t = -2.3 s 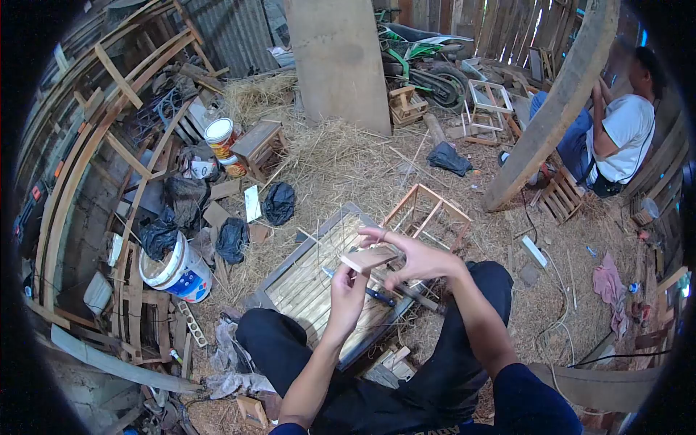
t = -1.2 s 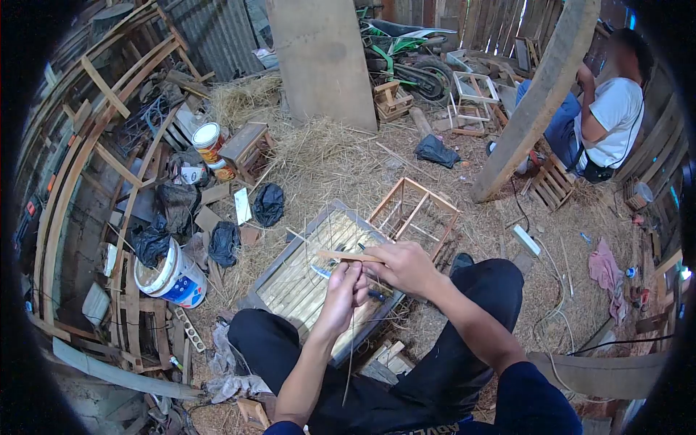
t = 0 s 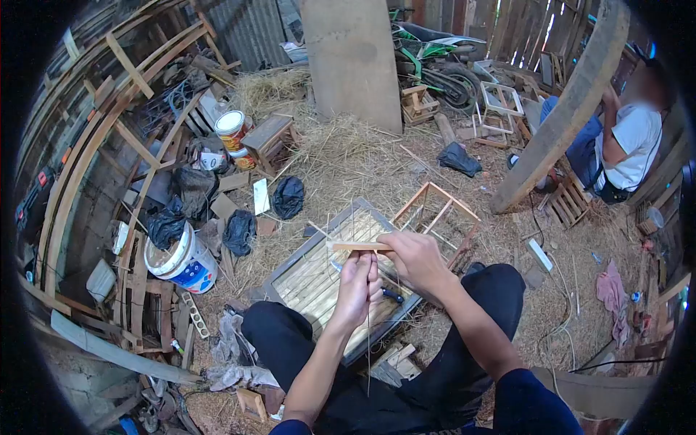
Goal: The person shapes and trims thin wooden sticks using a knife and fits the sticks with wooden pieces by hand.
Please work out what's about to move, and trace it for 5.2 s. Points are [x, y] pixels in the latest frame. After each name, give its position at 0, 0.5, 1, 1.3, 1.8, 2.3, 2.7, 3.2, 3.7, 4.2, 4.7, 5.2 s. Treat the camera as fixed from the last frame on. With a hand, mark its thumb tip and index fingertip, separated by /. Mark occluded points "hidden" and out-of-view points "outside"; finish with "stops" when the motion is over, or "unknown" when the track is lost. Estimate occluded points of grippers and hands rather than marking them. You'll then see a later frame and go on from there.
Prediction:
small flat wooden block: [363, 247] [362, 232] [348, 236] [435, 153] [358, 235] [321, 308] stops
thin wooden stick: [370, 299] [374, 292] [356, 303] [359, 297] [364, 287] [300, 272] [324, 273] [341, 271] [338, 276] [335, 278] [351, 286] [360, 285]
knife with black handle: [372, 285] [372, 285] [372, 285] [372, 285] [372, 285] [363, 281] [368, 287] [365, 282] [362, 246] [369, 247] [348, 260] [368, 270]
left hand: [367, 252]/[375, 260] [368, 242]/[375, 249] [354, 239]/[364, 245] [406, 286]/[412, 292] [359, 258]/[368, 247] [289, 246]/[293, 229] [318, 260]/[324, 248] [339, 265]/[343, 249] [333, 262]/[332, 243] [331, 264]/[330, 245] [348, 268]/[351, 250] [368, 276]/[373, 273]
right hand: [390, 252]/[383, 242] [393, 235]/[387, 225] [369, 244]/[373, 236] [442, 173]/[440, 174] [382, 245]/[384, 236] [378, 293]/[380, 280] [378, 286]/[383, 283] [374, 289]/[368, 275] [372, 263]/[372, 231] [373, 253]/[370, 227] [364, 270]/[352, 256] [378, 278]/[369, 263]

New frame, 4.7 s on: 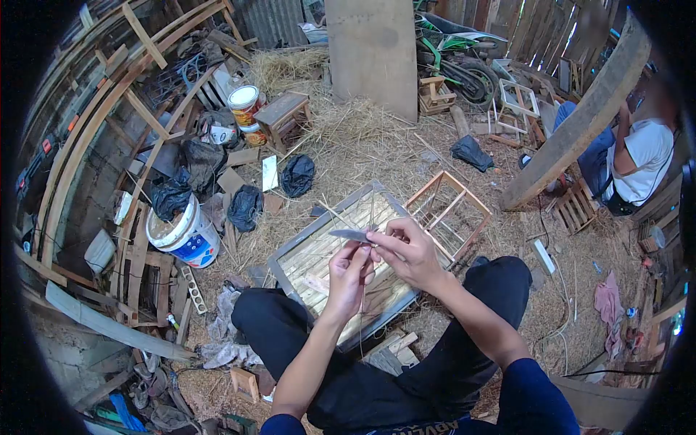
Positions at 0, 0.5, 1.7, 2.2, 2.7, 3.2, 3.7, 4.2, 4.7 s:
thin wooden stick: [365, 266] [376, 266] [422, 247] [432, 241] [433, 244] [433, 263] [433, 268] [435, 260] [432, 273]
knife with black handle: [368, 238] [388, 249] [443, 230] [454, 225] [478, 225] [461, 249] [455, 253] [498, 215] [451, 254]
left hand: [365, 247]/[368, 229] [385, 256]/[390, 254] [420, 240]/[422, 247] [430, 233]/[436, 239] [430, 251]/[431, 237] [434, 253]/[438, 244] [437, 260]/[439, 246] [433, 261]/[436, 243] [435, 265]/[439, 247]
right hand: [382, 250]/[372, 234] [396, 259]/[388, 243] [439, 243]/[433, 226] [453, 238]/[448, 222] [476, 245]/[473, 225] [455, 263]/[455, 246] [450, 266]/[451, 249] [491, 224]/[491, 214] [447, 267]/[447, 249]

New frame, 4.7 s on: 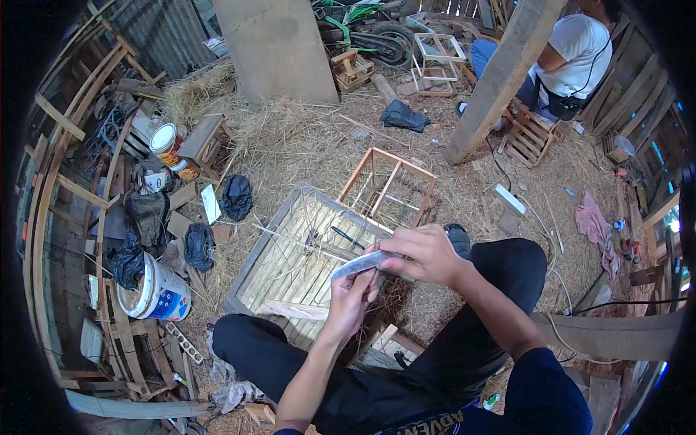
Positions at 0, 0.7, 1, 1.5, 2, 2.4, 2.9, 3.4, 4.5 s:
thin wooden stick: [373, 276] [382, 280] [385, 276] [377, 270] [385, 280] [387, 274] [345, 260] [297, 266] [382, 266]
knife with black handle: [380, 258] [391, 263] [405, 253] [417, 243] [397, 264] [412, 247] [409, 225] [338, 272] [338, 281]
left hand: [373, 268]/[374, 243] [376, 275]/[383, 251] [380, 276]/[389, 253] [376, 270]/[379, 248] [384, 275]/[385, 252] [386, 276]/[391, 254] [343, 260]/[346, 239] [291, 261]/[298, 253] [375, 273]/[379, 259]
right hand: [385, 268]/[379, 248] [396, 273]/[397, 250] [411, 254]/[415, 235] [418, 255]/[423, 237] [399, 276]/[399, 255] [418, 246]/[420, 230] [407, 234]/[402, 216] [346, 277]/[332, 259] [395, 265]/[394, 250]

